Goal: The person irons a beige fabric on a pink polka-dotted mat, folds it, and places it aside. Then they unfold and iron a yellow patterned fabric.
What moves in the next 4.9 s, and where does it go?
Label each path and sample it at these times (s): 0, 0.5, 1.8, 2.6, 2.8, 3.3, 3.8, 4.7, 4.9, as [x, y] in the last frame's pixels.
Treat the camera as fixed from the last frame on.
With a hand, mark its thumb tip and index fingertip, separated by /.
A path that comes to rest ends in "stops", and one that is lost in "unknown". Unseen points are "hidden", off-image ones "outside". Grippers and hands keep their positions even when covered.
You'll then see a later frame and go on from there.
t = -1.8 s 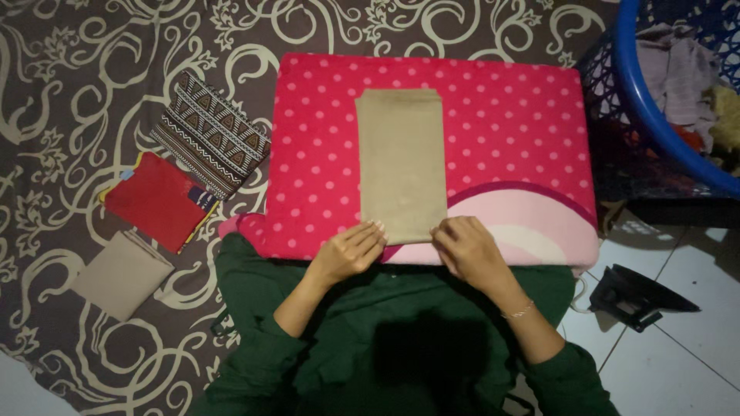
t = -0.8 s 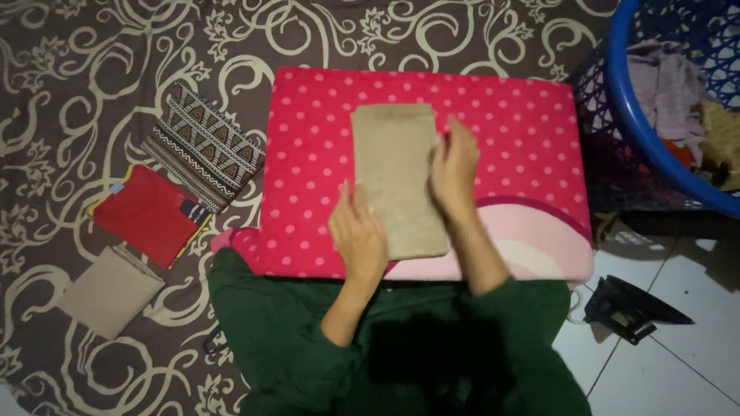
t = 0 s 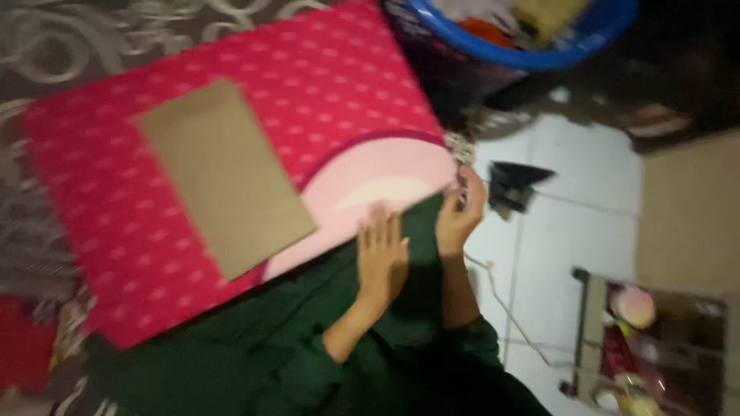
black clothes iron: [516, 185] [511, 198] [204, 150] [236, 202] [187, 140] [278, 123] [326, 135] stops
left hand: [409, 242]/[396, 209] [421, 248]/[426, 230] [242, 274]/[199, 271] [240, 275]/[199, 273] [247, 272]/[205, 272] [193, 266]/[172, 233] [206, 247]/[217, 216] [192, 203]/[185, 209] [176, 217]/[158, 221]
right hand: [451, 192]/[465, 173] [513, 194]/[521, 196] [177, 165]/[185, 130] [207, 226]/[226, 194] [158, 160]/[175, 131] [235, 116]/[265, 93] [282, 202]/[249, 200] [249, 156]/[263, 153] [281, 119]/[291, 108]

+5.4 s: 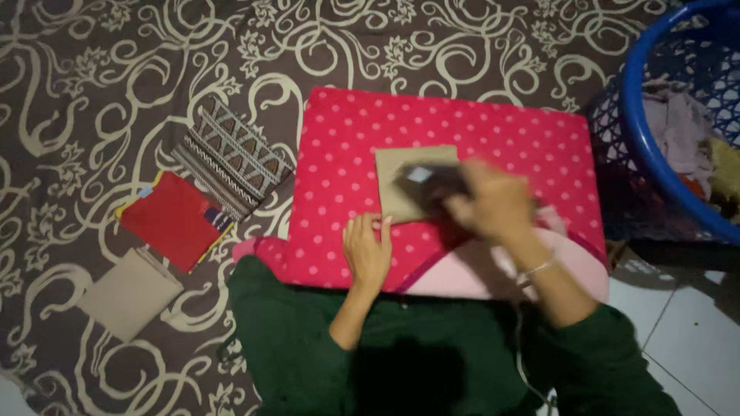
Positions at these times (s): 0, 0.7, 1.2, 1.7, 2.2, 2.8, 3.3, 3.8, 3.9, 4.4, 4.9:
beige folded fabric: [414, 183] [414, 183] [414, 183] [405, 165] [424, 216] [424, 216] [424, 216] [424, 216] [425, 223] [382, 220] [253, 268]
black clothes iron: [453, 193] [443, 178] [469, 168] [504, 207] [518, 197] [400, 216] [454, 223] [484, 211] [494, 214] [502, 208] [502, 208]
left hand: [388, 220]/[379, 223] [407, 176]/[394, 154] [404, 169]/[375, 145] [400, 148]/[392, 132] [436, 281]/[442, 254] [342, 241]/[316, 227] [421, 228]/[392, 200] [413, 221]/[374, 194] [412, 211]/[374, 186] [392, 258]/[407, 224] [304, 311]/[322, 280]
right hand: [446, 198]/[465, 179] [422, 147]/[448, 141] [456, 138]/[486, 134] [495, 175]/[526, 175] [499, 167]/[534, 167] [373, 199]/[385, 189] [436, 196]/[466, 191] [468, 178]/[500, 176] [479, 183]/[511, 183] [449, 212]/[428, 208] [316, 231]/[314, 214]

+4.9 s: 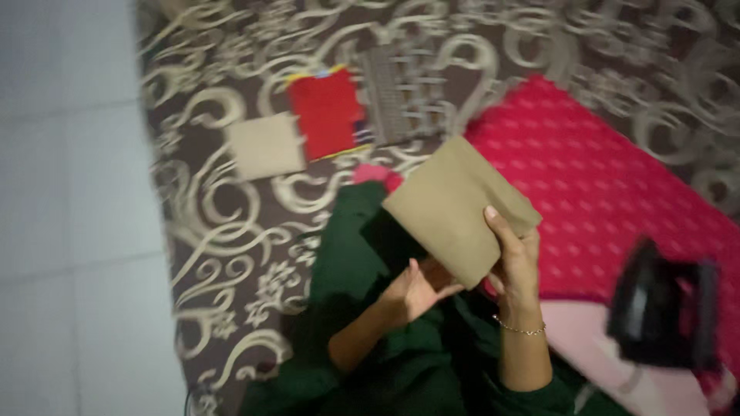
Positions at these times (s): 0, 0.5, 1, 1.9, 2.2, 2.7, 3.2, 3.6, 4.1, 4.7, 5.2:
beige folded fabric: [460, 210] [268, 123] [261, 143] [261, 154] stops
black clothes iron: [661, 307] hidden hidden [649, 326] [669, 389] outside outside outside stops
yellow patterned fabric: outside outside outside outside outside outside outside outside outside [581, 262] [599, 222]
left hand: [417, 269]/[442, 256] [246, 153]/[246, 140] [245, 159]/[243, 156] [455, 212]/[444, 181] [599, 340]/[617, 312] outside outside outside outside [521, 227]/[523, 221] [490, 183]/[484, 172]
right hand: [486, 216]/[485, 200] [297, 111]/[299, 105] [288, 147]/[297, 126] [655, 270]/[700, 264] [705, 369]/[717, 360] outside outside outside outside [641, 311]/[651, 305] [738, 350]/outside

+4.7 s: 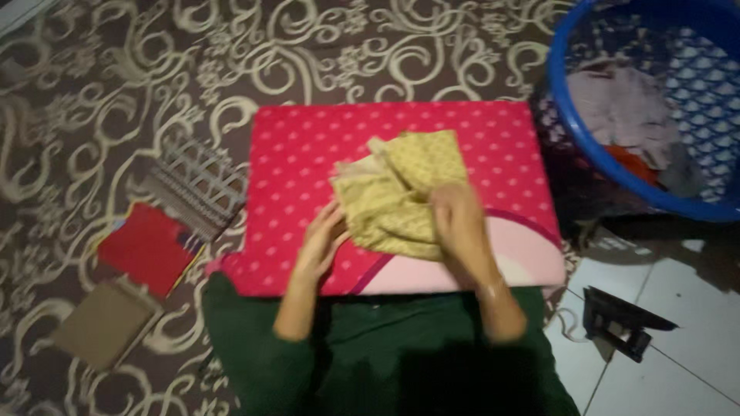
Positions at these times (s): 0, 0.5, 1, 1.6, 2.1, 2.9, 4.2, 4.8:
yellow patterned fabric: [401, 194] [379, 162] [375, 222] [383, 256] [382, 232] [384, 229] [382, 225] [378, 226]
left hand: [338, 209]/[342, 200] [272, 205]/[265, 200] [248, 264]/[239, 256] [256, 295]/[251, 282] [267, 215]/[247, 186] [237, 199]/[228, 193] [232, 192]/[227, 173] [227, 187]/[229, 173]
right hand: [432, 205]/[435, 195] [500, 177]/[510, 159] [503, 235]/[527, 211] [531, 242]/[532, 242] [499, 191]/[500, 172] [512, 193]/[517, 194] [243, 194]/[245, 182] [274, 235]/[269, 230]

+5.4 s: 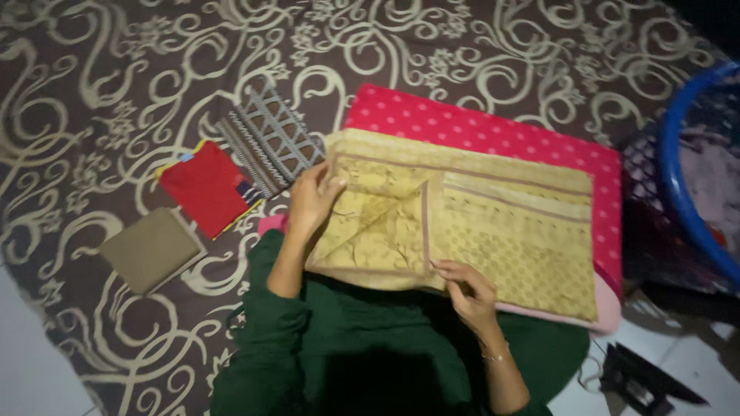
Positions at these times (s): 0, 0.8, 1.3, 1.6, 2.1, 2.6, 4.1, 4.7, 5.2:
yellow patterned fabric: [453, 225] [452, 232] [452, 215] [449, 225] [449, 245] [461, 253] [461, 259] [473, 264] [485, 252]
left hand: [341, 181]/[326, 164] [372, 201]/[357, 171] [354, 204]/[349, 190] [289, 215]/[289, 209] [335, 247]/[321, 228] [350, 265]/[344, 249] [304, 190]/[308, 191] [579, 197]/[596, 152] [399, 219]/[418, 204]
right hand: [450, 278]/[446, 274] [510, 321]/[503, 322] [552, 264]/[568, 254] [587, 381]/[586, 372] [514, 294]/[517, 286] outside [437, 361]/[437, 347] [512, 270]/[569, 223] [589, 235]/[599, 214]

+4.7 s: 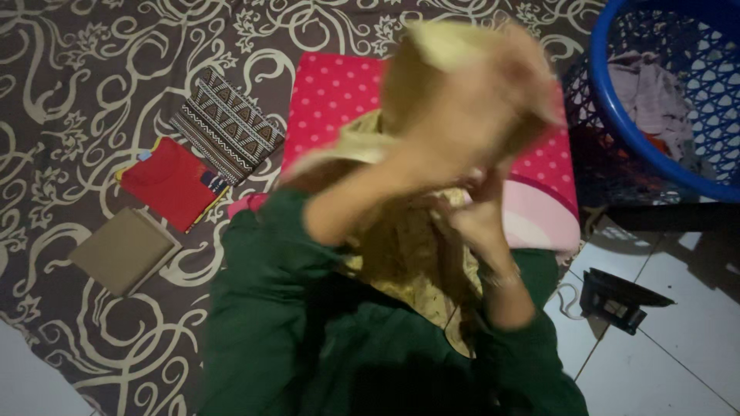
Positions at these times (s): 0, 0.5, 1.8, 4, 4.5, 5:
yellow patterned fabric: [422, 196] [440, 190] [340, 202] outside [333, 146] [392, 177]
left hand: [492, 104]/[500, 60] [355, 176]/[370, 158] [61, 134]/[88, 142] outside outside [309, 159]/[313, 143]
right hand: [462, 197]/[505, 143] [530, 154]/[535, 132] [490, 194]/[487, 188] outside [643, 192]/[630, 173] [542, 214]/[532, 205]

